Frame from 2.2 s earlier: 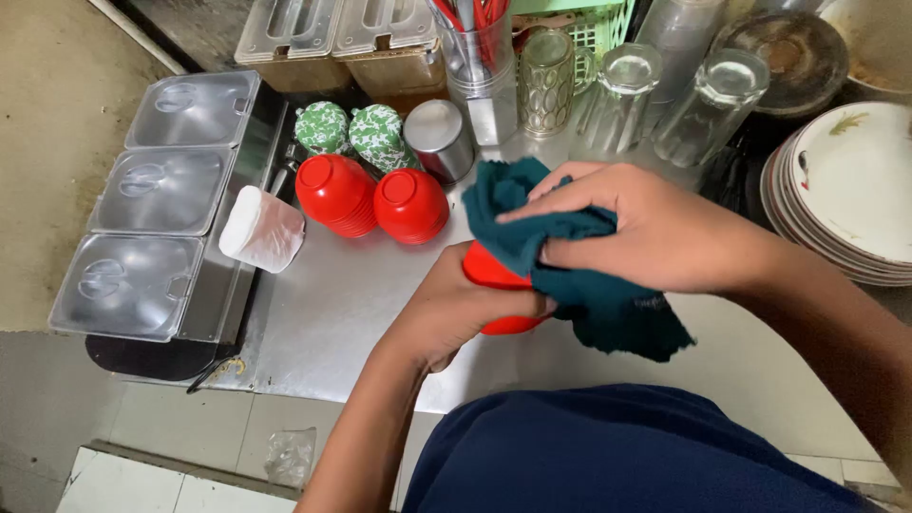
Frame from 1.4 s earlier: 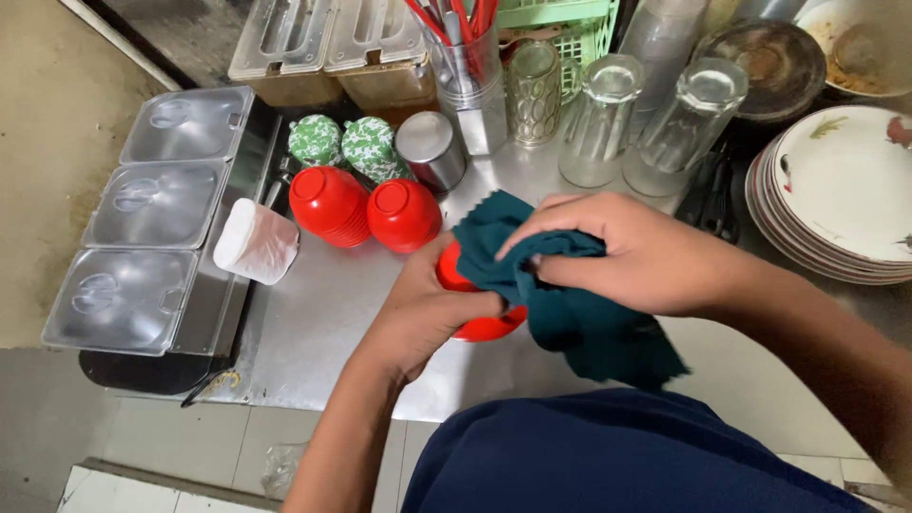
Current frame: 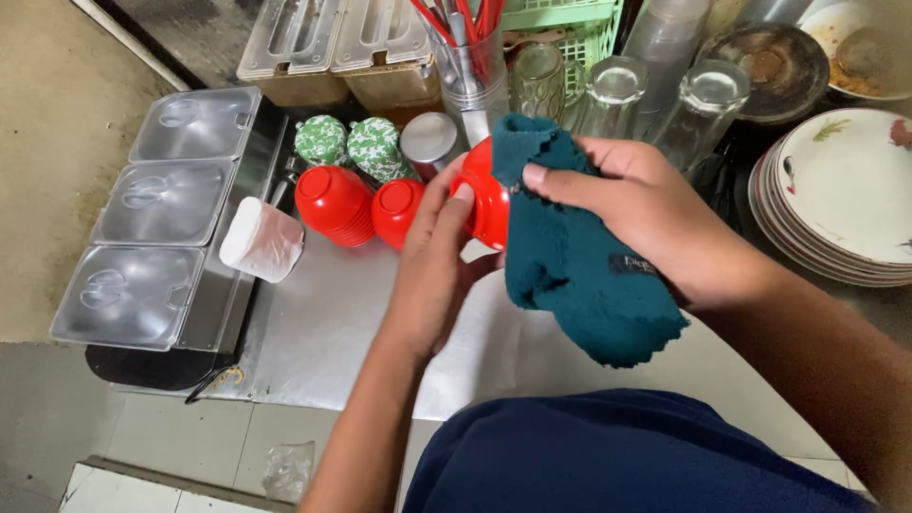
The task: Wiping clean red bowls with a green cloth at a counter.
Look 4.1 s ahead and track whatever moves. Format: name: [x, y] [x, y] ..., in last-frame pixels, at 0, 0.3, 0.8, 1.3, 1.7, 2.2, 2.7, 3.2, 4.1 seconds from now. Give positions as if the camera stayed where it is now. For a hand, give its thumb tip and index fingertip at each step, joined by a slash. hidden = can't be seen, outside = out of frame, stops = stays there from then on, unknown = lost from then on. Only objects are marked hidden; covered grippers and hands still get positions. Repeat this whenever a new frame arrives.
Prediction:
dark green cloth: [577, 256] [558, 255] [469, 188] [500, 259] [511, 279] [501, 289] [515, 225] [510, 279] [515, 252]
small red bowl: [487, 195] [478, 227] [443, 237] [458, 232] [474, 256] [471, 260] [488, 263] [485, 253] [494, 260]
left hand: [462, 190]/[478, 158] [459, 171]/[512, 166] [399, 178]/[482, 173] [422, 181]/[486, 189] [444, 204]/[494, 219] [450, 212]/[493, 220] [466, 209]/[508, 213] [467, 211]/[512, 230] [465, 211]/[512, 213]
right hand: [538, 174]/[518, 182] [525, 166]/[496, 168] [497, 250]/[495, 198] [499, 260]/[472, 202] [500, 254]/[491, 216] [501, 284]/[478, 237] [520, 235]/[507, 234] [513, 255]/[496, 243] [521, 274]/[496, 245]

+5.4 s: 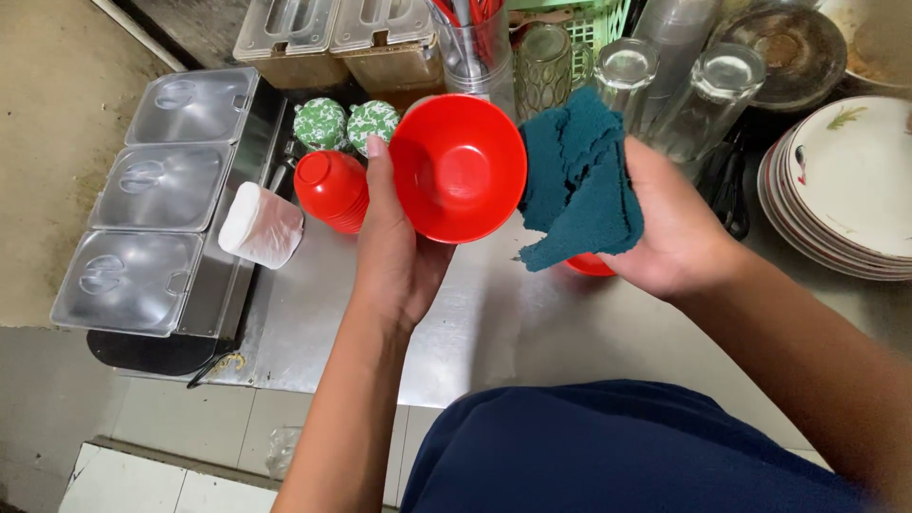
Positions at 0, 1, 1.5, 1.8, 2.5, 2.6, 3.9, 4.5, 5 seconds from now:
dark green cloth: [580, 182] [560, 235] [537, 254] [515, 265] [537, 246] [548, 239] [529, 272] [558, 290] [541, 308]
small red bowl: [457, 168] [486, 228] [472, 239] [457, 242] [468, 243] [475, 243] [476, 217] [489, 282] [464, 327]
left hand: [368, 137]/[434, 125] [534, 299]/[533, 232] [520, 290]/[506, 223] [509, 284]/[502, 231] [484, 257]/[486, 202] [483, 248]/[485, 202] [411, 186]/[477, 178] [531, 294]/[535, 280] [483, 348]/[497, 312]
right hand: [594, 126]/[537, 145] [560, 192]/[528, 203] [530, 215]/[508, 205] [498, 258]/[472, 222] [494, 219]/[499, 191] [512, 198]/[514, 187] [504, 249]/[522, 187] [513, 235]/[521, 221] [503, 257]/[511, 251]

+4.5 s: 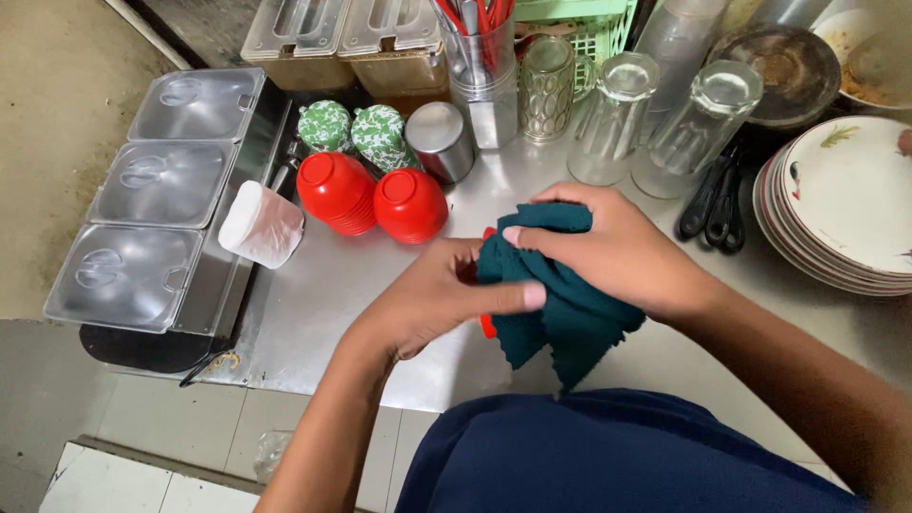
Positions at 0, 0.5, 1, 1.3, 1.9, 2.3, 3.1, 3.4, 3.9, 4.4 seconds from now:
dark green cloth: [556, 296] [538, 315] [527, 332] [556, 336] stops
small red bowl: [490, 282] [467, 327] [437, 269] [427, 252] [419, 205] [421, 203] [425, 193] stops
small red bowl: hidden [597, 238] [597, 238] [597, 238] [597, 238] [597, 238] [624, 235] [613, 240] [624, 243] [630, 247]
left hand: [532, 295]/[535, 282] [483, 348]/[496, 313] [410, 256]/[427, 237] [378, 236]/[406, 216] [380, 213]/[389, 207] [381, 215]/[393, 207] [460, 233]/[470, 225] [530, 246]/[539, 233] [575, 258]/[577, 247] [579, 260]/[582, 253]
right hand: [514, 238]/[522, 225] [504, 261]/[511, 255] [517, 318]/[520, 275] [467, 244]/[467, 242] [423, 194]/[447, 192] [425, 186]/[449, 193] [623, 262]/[668, 223] [637, 264]/[641, 231] [668, 231]/[664, 219] [674, 223]/[670, 215]

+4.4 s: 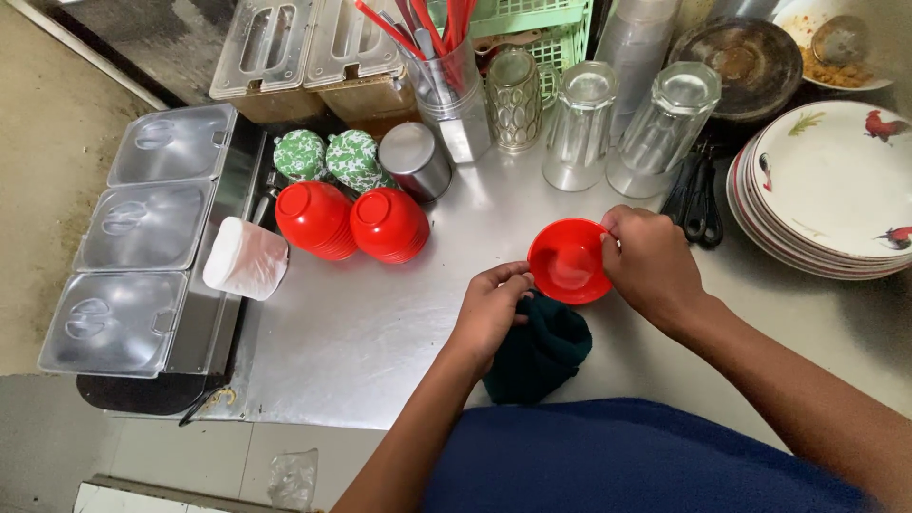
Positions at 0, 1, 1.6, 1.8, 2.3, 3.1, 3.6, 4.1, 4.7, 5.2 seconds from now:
dark green cloth: [539, 349] [539, 349] [505, 344] [516, 336] [464, 293] [493, 296] [487, 261] [462, 289] [493, 292] [479, 284]
small red bowl: [571, 261] [429, 281] [424, 289] [430, 288] [445, 278] [457, 292] [438, 300] [441, 278] [451, 290] [454, 313]
left hand: [526, 276]/[534, 267] [380, 271]/[429, 254] [369, 277]/[423, 261] [374, 270]/[429, 253] [413, 262]/[458, 263] [433, 266]/[479, 251] [413, 263]/[465, 250] [413, 261]/[464, 260] [420, 263]/[469, 256] [425, 259]/[471, 255]
right hand: [611, 234]/[608, 226] [511, 318]/[506, 311] [533, 390]/[487, 329] [520, 364]/[504, 324] [468, 319]/[456, 261] [470, 272]/[467, 284] [464, 248]/[457, 230] [453, 336]/[450, 288] [472, 325]/[484, 240] [496, 312]/[476, 265]

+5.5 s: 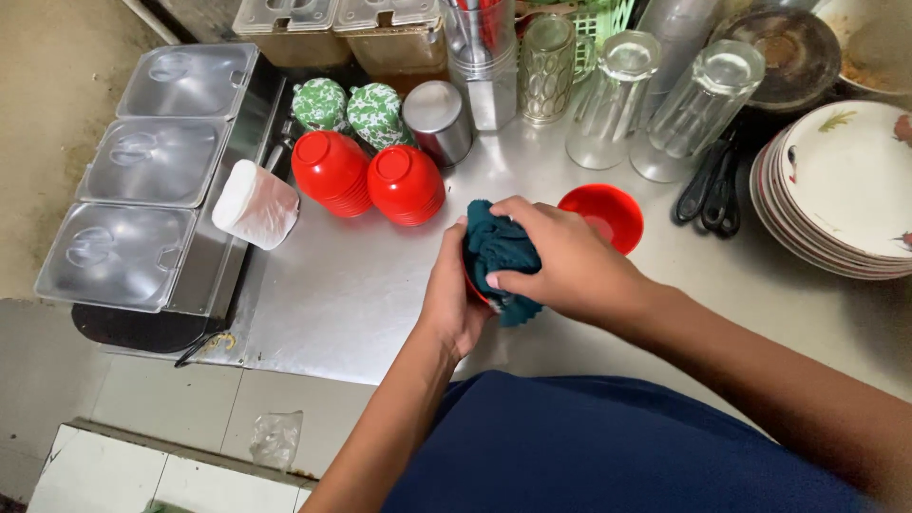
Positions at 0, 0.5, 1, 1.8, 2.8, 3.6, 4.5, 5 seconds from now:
dark green cloth: [502, 259] [502, 275] [504, 264] [515, 260] [515, 262] [542, 276] [518, 290] [555, 226]
small red bowl: [479, 278] [490, 251] [496, 263] [506, 244] [502, 237] [465, 260] [487, 230] [470, 245]
left hand: [459, 218]/[505, 226] [468, 223]/[508, 233] [477, 218]/[512, 225] [477, 206]/[511, 224] [468, 206]/[507, 216] [425, 232]/[461, 226] [498, 205]/[504, 221] [440, 237]/[461, 239]
right hand: [495, 284]/[495, 218] [498, 260]/[520, 247] [513, 277]/[499, 242] [509, 248]/[511, 226] [510, 219]/[498, 242] [536, 229]/[542, 249] [499, 255]/[494, 258] [578, 190]/[562, 220]

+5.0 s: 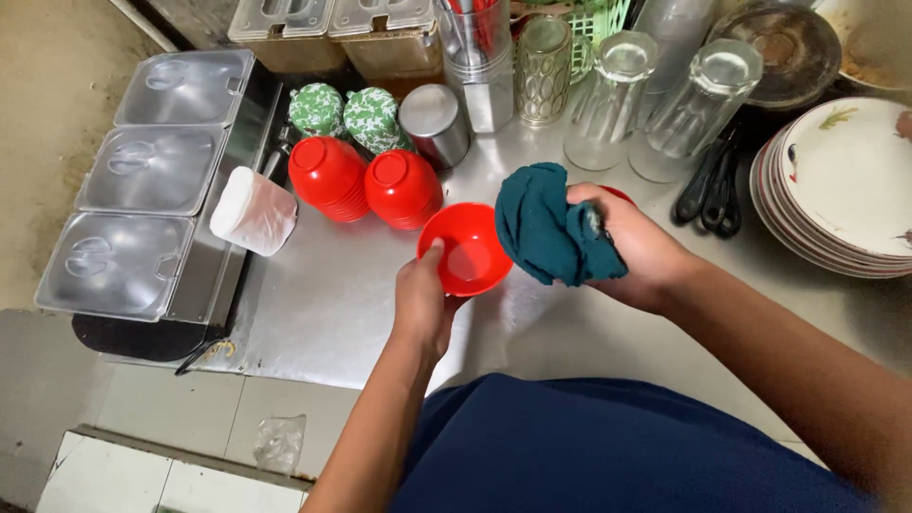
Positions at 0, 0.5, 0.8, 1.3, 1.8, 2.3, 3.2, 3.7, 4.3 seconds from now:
dark green cloth: [549, 228] [531, 250] [527, 251] [538, 252] [541, 266] [551, 257] [557, 258] [552, 255] [543, 247]
small red bowl: [466, 248] [466, 247] [472, 257] [480, 244] [465, 248] [476, 255] [487, 280] [487, 281] [491, 290]
left hand: [435, 241]/[456, 242] [454, 242]/[462, 253] [438, 226]/[471, 223] [532, 294]/[511, 240] [500, 285]/[492, 246] [501, 264]/[488, 229] [507, 274]/[504, 248] [506, 273]/[502, 251] [516, 286]/[507, 260]
right hand: [570, 191]/[556, 221] [528, 215]/[508, 220] [519, 215]/[505, 217] [535, 208]/[521, 221] [521, 217]/[518, 230] [526, 215]/[517, 225] [527, 233]/[518, 219] [525, 234]/[518, 217] [513, 259]/[503, 226]

